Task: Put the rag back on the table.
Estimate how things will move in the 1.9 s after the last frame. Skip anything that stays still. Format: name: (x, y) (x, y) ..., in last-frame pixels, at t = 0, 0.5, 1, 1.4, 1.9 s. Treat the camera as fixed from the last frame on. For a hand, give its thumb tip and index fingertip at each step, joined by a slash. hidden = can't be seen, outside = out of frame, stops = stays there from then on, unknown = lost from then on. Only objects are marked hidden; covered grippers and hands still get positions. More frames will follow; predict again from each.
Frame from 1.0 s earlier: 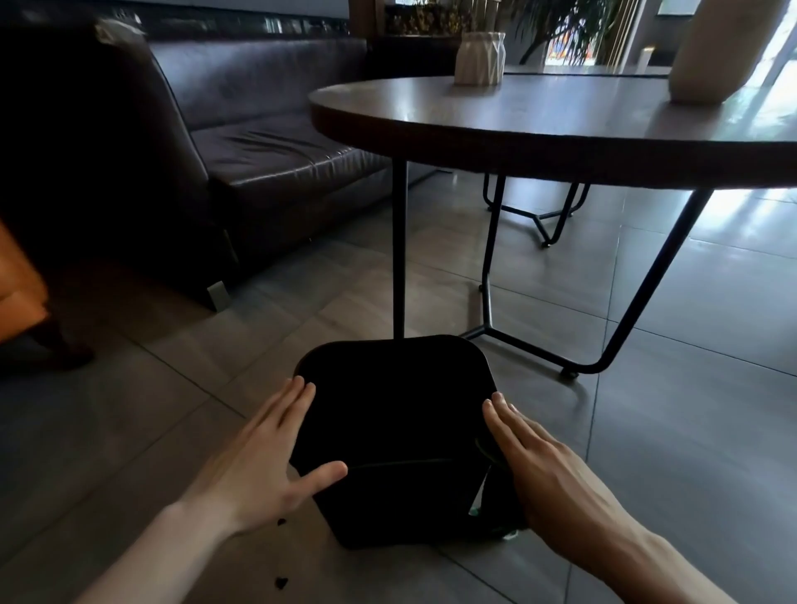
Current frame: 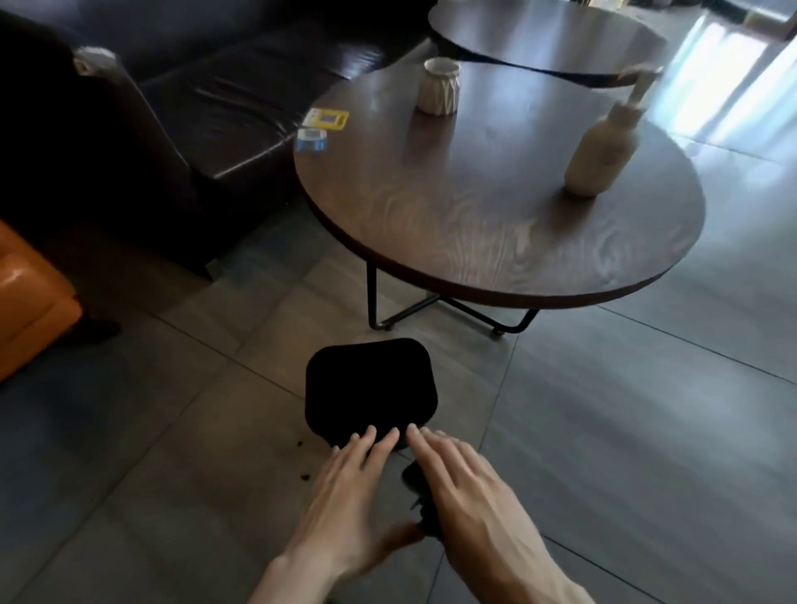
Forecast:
dark green rag: (425, 499) (387, 454) outside (499, 131) (501, 199)
left hand: (431, 526)/(394, 419) (717, 516)/(704, 488) outside (415, 155)/(407, 64) (434, 213)/(416, 163)

